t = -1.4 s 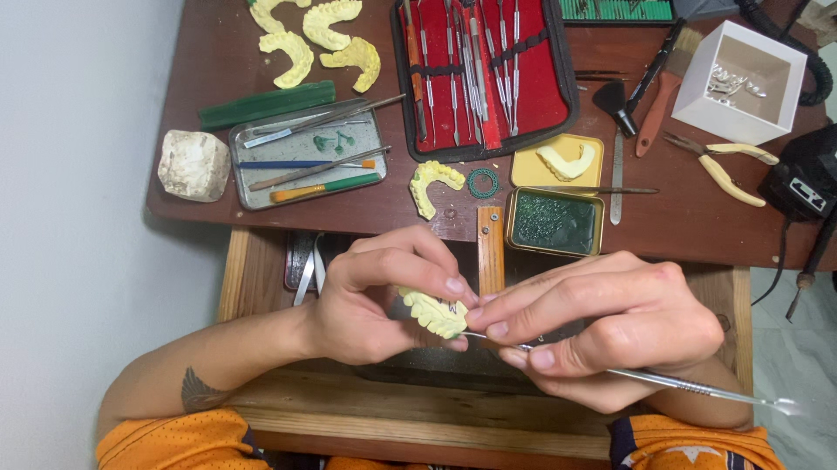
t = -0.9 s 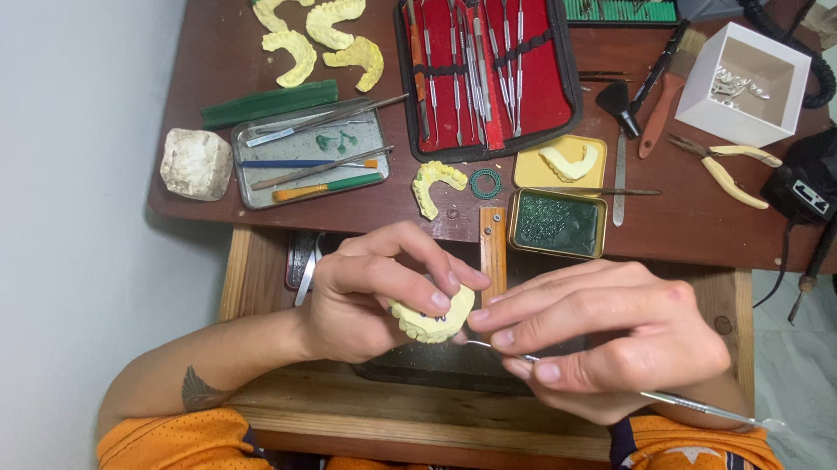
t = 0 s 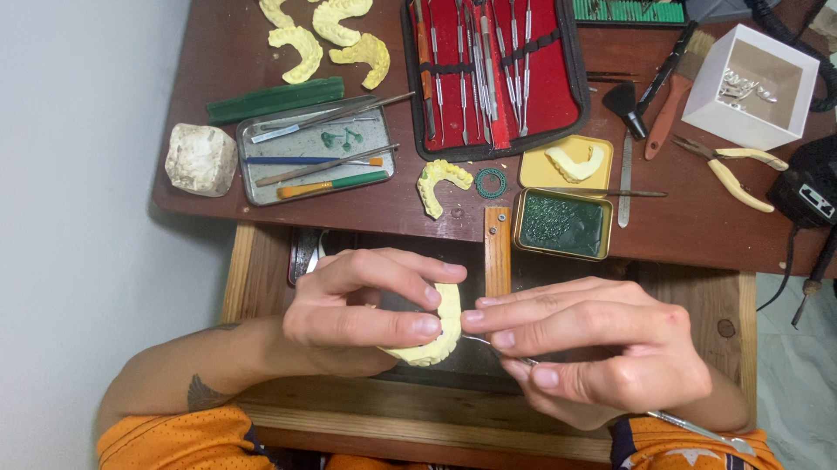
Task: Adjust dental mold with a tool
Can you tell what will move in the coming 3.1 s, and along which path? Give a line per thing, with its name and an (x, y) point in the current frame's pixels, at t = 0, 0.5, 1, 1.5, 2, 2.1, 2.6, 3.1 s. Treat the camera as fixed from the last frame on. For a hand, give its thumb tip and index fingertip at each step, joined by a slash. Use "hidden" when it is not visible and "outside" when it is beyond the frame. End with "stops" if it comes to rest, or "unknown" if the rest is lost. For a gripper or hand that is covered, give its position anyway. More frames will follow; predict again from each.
yellow dental mold with green wax: (438, 333) (436, 328) (445, 323) (448, 314) (456, 294) (459, 291) (446, 270) (443, 267)
metal dental carving tool: (612, 398) (606, 396) (605, 386) (606, 382) (616, 357) (615, 358) (582, 379) (584, 371)
left hand: (432, 335)/(434, 327) (415, 319)/(423, 319) (433, 331)/(428, 313) (457, 334)/(437, 306) (465, 351)/(439, 305) (448, 350)/(443, 307) (461, 335)/(444, 289) (463, 340)/(441, 277)
right hand: (504, 365)/(539, 381) (497, 365)/(529, 379) (509, 356)/(541, 370) (509, 353)/(541, 362) (517, 329)/(557, 330) (519, 333)/(554, 330) (501, 330)/(536, 345) (502, 326)/(535, 346)

